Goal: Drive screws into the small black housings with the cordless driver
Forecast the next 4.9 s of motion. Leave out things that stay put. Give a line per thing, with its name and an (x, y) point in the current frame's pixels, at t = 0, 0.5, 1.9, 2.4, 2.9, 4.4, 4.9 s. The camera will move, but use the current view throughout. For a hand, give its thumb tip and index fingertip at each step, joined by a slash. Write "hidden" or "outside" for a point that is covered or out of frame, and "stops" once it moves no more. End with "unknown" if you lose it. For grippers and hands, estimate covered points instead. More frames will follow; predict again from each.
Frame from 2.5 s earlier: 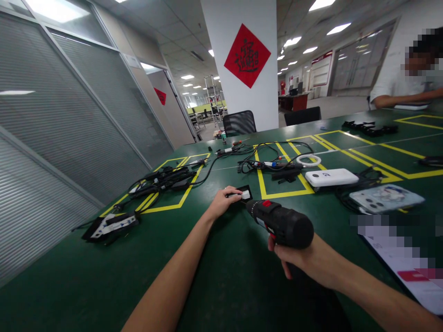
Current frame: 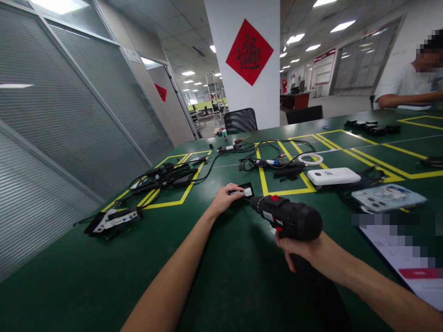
black cordless driver: (292, 220) (292, 220) (263, 249) (274, 259) stops
small black housing: (241, 193) (241, 192) (237, 194) (239, 195) (240, 198) (243, 199) (198, 204)
white plastic insert: (246, 193) (246, 192) (239, 194) (242, 194) (242, 198) (242, 190) (280, 185)
left hand: (243, 194)/(245, 191) (243, 195)/(245, 191) (244, 202)/(245, 189) (245, 201)/(246, 190) (249, 201)/(249, 189) (249, 208)/(247, 190) (200, 210)/(196, 193)
right hand: (278, 243)/(275, 243) (281, 243)/(273, 237) (277, 273)/(268, 225) (271, 262)/(249, 230) outside/(254, 312) (252, 189)/(252, 185) (281, 188)/(282, 182)

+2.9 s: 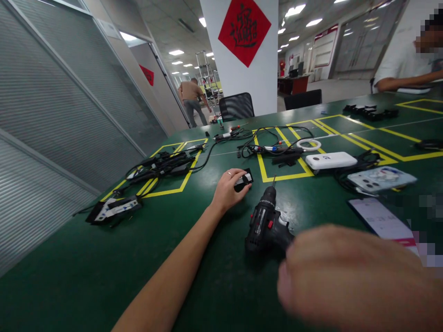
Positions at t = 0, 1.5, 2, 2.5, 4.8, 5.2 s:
small black housing: (242, 181) (244, 182) (203, 182) (106, 263) hidden (110, 258)
white plastic insert: (244, 180) (243, 172) (281, 167) (271, 172) hidden (105, 251)
left hand: (249, 185)/(248, 174) (249, 192)/(246, 176) (201, 194)/(196, 179) (108, 259)/(105, 241) unknown
right hand: (296, 289)/(264, 271) (252, 173)/(252, 170) (280, 172)/(281, 167) (275, 175)/(275, 171) (249, 205)/(241, 203) (255, 208)/(239, 195)

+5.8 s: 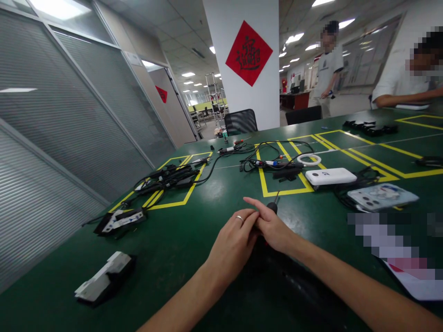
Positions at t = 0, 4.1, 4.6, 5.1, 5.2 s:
small black housing: (109, 284) hidden hidden (119, 281) (126, 275)
white plastic insert: (104, 276) hidden hidden (124, 271) (136, 267)
right hand: (252, 219)/(242, 200) (242, 228)/(231, 227) stops

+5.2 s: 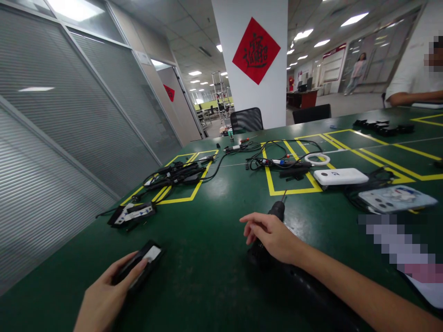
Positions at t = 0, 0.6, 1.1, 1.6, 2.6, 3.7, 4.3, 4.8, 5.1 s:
black cordless driver: (271, 258) (271, 258) (271, 258) (271, 258) (271, 258) (303, 223) (318, 214) (313, 222) (309, 222)
small black housing: (139, 264) (236, 207) (250, 200) (251, 201) (251, 200) (253, 198) stops
white plastic insert: (147, 257) (239, 208) (250, 202) (249, 203) (251, 202) (253, 199) stops
left hand: (141, 259)/(136, 253) (240, 211)/(239, 199) (252, 208)/(254, 192) (252, 211)/(253, 195) (254, 207)/(254, 194) (256, 203)/(256, 189) (256, 198)/(258, 195) stops
right hand: (250, 225)/(238, 223) (250, 227)/(238, 226) (256, 200)/(252, 191) (252, 200)/(252, 196) (263, 206)/(261, 194) (302, 240)/(302, 205) (305, 229)/(301, 230) (299, 245)/(297, 246) (299, 241)/(295, 244)

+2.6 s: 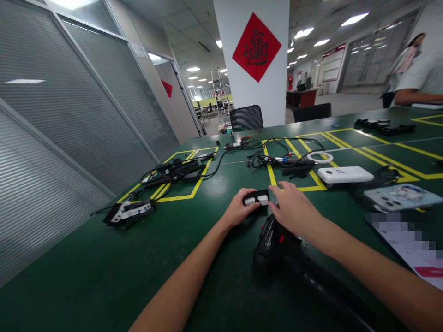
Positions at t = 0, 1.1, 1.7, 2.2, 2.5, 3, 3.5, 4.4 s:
black cordless driver: (282, 247) (323, 221) (340, 211) (332, 219) (329, 220) (327, 227) (325, 229) hidden
left hand: (259, 205)/(259, 192) (262, 201)/(261, 187) stops
right hand: (269, 204)/(267, 191) (315, 239)/(313, 203) (319, 228)/(312, 229) (312, 244)/(309, 245) (311, 241)/(308, 243) (313, 245)/(311, 246) (308, 244)/(294, 230) unknown

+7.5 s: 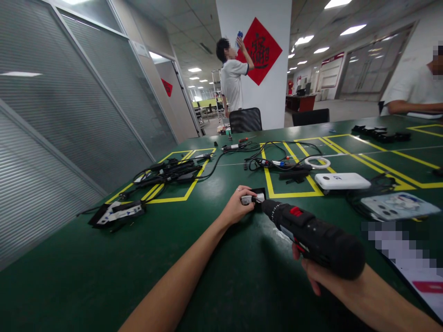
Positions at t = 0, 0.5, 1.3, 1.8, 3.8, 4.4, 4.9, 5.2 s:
right hand: (301, 260)/(296, 260) (306, 251)/(303, 262) (306, 253)/(300, 257) (303, 253)/(305, 273) unknown

